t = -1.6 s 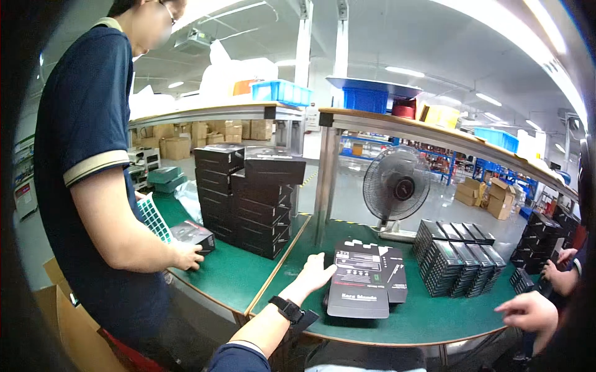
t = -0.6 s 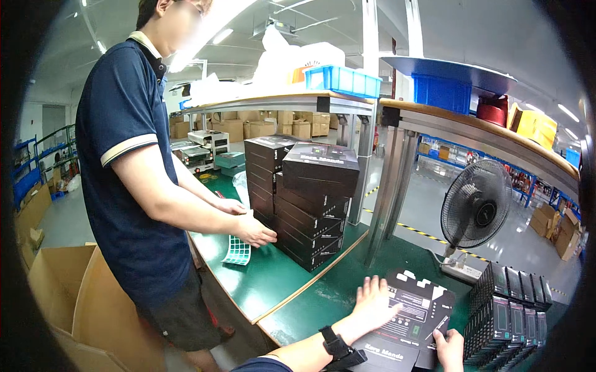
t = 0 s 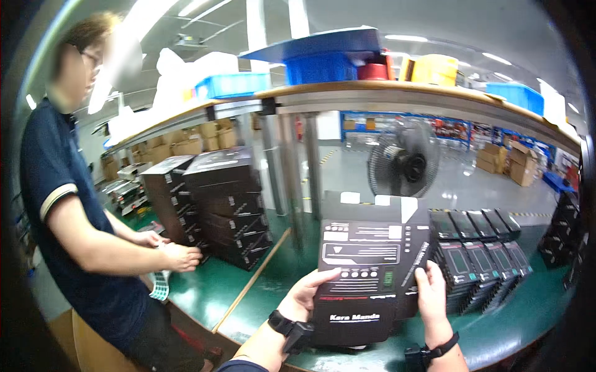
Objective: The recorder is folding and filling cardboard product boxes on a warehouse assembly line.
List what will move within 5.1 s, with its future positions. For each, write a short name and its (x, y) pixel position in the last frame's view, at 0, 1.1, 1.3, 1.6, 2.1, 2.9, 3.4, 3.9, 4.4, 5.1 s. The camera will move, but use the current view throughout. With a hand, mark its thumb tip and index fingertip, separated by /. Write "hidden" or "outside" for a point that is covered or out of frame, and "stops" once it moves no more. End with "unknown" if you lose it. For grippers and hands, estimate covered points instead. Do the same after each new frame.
black Kara Manda cardboard box: (368, 265) (367, 315) (370, 314) (369, 318) (374, 338) (379, 353) (391, 344) (404, 355) (423, 354) (407, 355)
left hand: (332, 271)/(346, 267) (324, 308)/(347, 299) (343, 314)/(350, 296) (350, 329)/(358, 308) (347, 353)/(341, 306) (349, 344)/(355, 297) (361, 329)/(353, 295) (370, 313)/(371, 292) (398, 329)/(395, 305) (389, 331)/(387, 309)
right hand: (417, 271)/(419, 261) (419, 277)/(417, 280) (420, 275)/(419, 274) (412, 278)/(409, 279) (441, 332)/(430, 285) (436, 319)/(439, 301) (430, 324)/(439, 296) (458, 321)/(452, 310) (490, 310)/(473, 308) (456, 335)/(467, 302)

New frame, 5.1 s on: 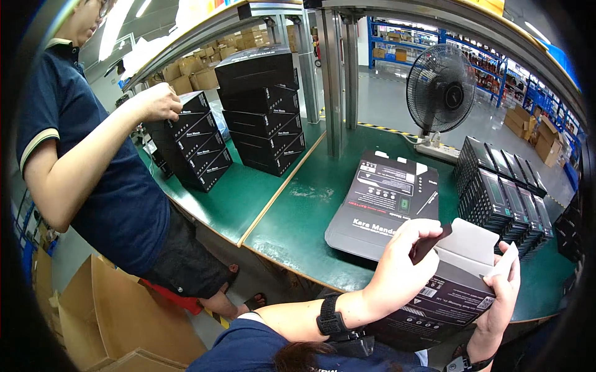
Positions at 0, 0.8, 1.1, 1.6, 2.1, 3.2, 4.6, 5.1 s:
black Kara Manda cardboard box: (442, 288) (454, 278) (465, 269) (521, 286) (517, 296) (410, 318) (375, 345) (387, 342)
left hand: (435, 252)/(435, 225) (420, 255)/(436, 223) (408, 240)/(422, 242) (420, 242)/(427, 238) (430, 238)/(436, 234) (364, 295)/(348, 237) (348, 316)/(348, 261) (350, 313)/(352, 271)
right hand: (494, 274)/(504, 241) (495, 272)/(505, 249) (466, 285)/(488, 242) (468, 302)/(478, 278) (474, 271)/(495, 237) (391, 284)/(361, 286) (431, 217)/(424, 214) (367, 286)/(369, 268)

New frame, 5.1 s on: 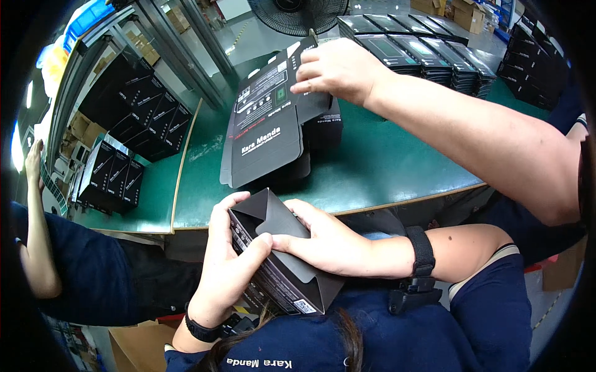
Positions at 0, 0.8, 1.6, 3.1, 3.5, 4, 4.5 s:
black Kara Manda cardboard box: (279, 260) (269, 258) (75, 133) (527, 115) stops
black Kara Manda cardboard box: hidden hidden (301, 93) (284, 130) (282, 145) (273, 127) (314, 143)
left hand: (264, 241)/(245, 194) (241, 246)/(225, 197) (59, 309)/(39, 160) (230, 127)/(219, 145) (237, 159)/(223, 172) (202, 155)/(210, 149) (297, 203)/(301, 168)
right hand: (278, 203)/(273, 183) (283, 275)/(281, 255) (251, 258)/(200, 149) (457, 76)/(462, 55) (334, 126)/(342, 126) (346, 119)/(345, 111) (385, 73)/(390, 87)

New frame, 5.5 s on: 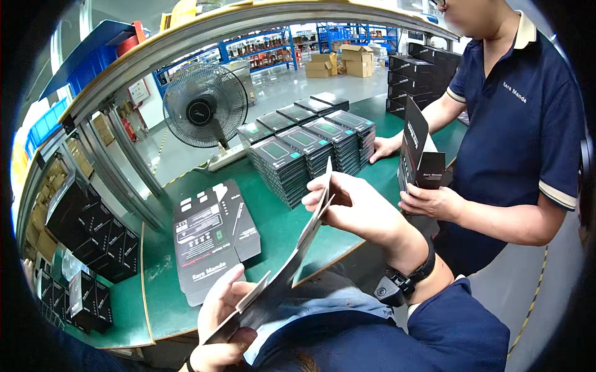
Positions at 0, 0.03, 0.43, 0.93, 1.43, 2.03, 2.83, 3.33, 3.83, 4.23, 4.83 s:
black Kara Manda cardboard box: (284, 274) (285, 274) (276, 274) (264, 274) (313, 272) (321, 263) (335, 277) (346, 267) (329, 250) stops
left hand: (259, 329)/(234, 273) (259, 331)/(234, 273) (288, 333)/(247, 264) (243, 308)/(200, 255) (260, 275)/(235, 236) (270, 246)/(263, 231) (301, 264)/(297, 247) (306, 252)/(309, 230) (307, 243)/(283, 203) (310, 243)/(273, 205) (313, 249)/(294, 215)
right hand: (315, 212)/(308, 189) (316, 213)/(308, 191) (308, 209)/(307, 203) (336, 236)/(328, 218) (403, 205)/(337, 212) (374, 212)/(359, 203) (363, 252)/(363, 239) (401, 231)/(373, 225) (380, 215)/(393, 189) (356, 241)/(368, 209) (357, 241)/(369, 206)

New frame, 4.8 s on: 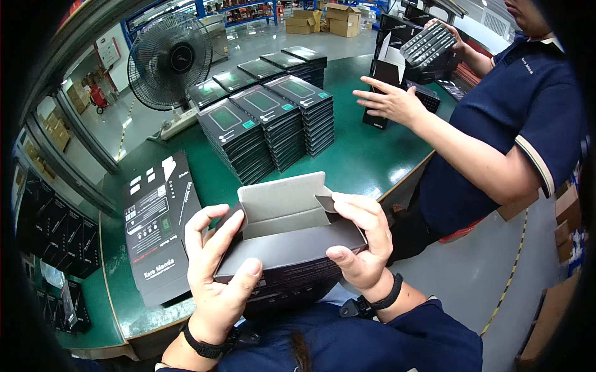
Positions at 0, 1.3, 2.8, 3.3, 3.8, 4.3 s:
black Kara Manda cardboard box: (287, 249) (277, 249) (320, 269) (370, 282) (349, 295) (337, 308)
left hand: (263, 266)/(239, 217) (243, 239)/(240, 220) (314, 261)/(273, 212) (419, 270)/(403, 230) (405, 288)/(374, 246) (372, 310)/(357, 266)
right hand: (323, 256)/(342, 205) (325, 231)/(321, 185) (345, 271)/(317, 242) (431, 270)/(396, 237) (403, 281)/(382, 266) (379, 309)/(362, 277)

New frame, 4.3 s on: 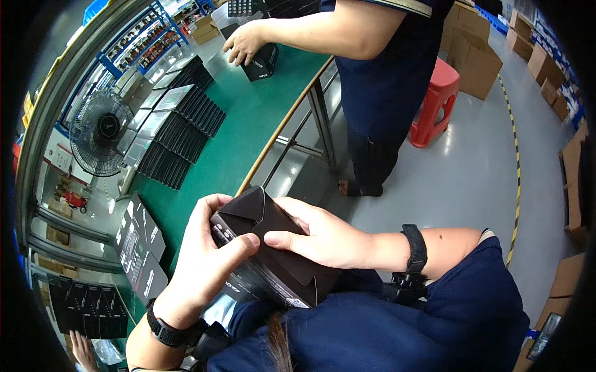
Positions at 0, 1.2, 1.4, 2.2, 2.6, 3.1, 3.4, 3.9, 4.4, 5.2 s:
black Kara Manda cardboard box: (272, 253) (264, 189) (262, 99) (264, 107) stops
black Kara Manda cardboard box: (140, 249) (140, 249) (140, 249) (162, 253) (159, 249) (152, 246) (175, 243) (183, 235) (191, 234) (197, 228)
left hand: (257, 237)/(235, 202) (168, 177)/(153, 104) (209, 176)/(151, 88) (148, 281)/(140, 288) (136, 285)/(128, 287) (123, 293)/(118, 288) (139, 273)/(131, 258) (163, 279)/(153, 256) (162, 252)/(141, 229) (136, 237)/(138, 225)
right hand: (270, 235)/(255, 211) (288, 228)/(252, 120) (250, 211)/(242, 70) (164, 232)/(173, 217) (153, 218)/(165, 223) (155, 205)/(160, 212) (174, 195)/(187, 191) (168, 168)/(185, 168) (174, 190)/(164, 184) (187, 174)/(188, 174)

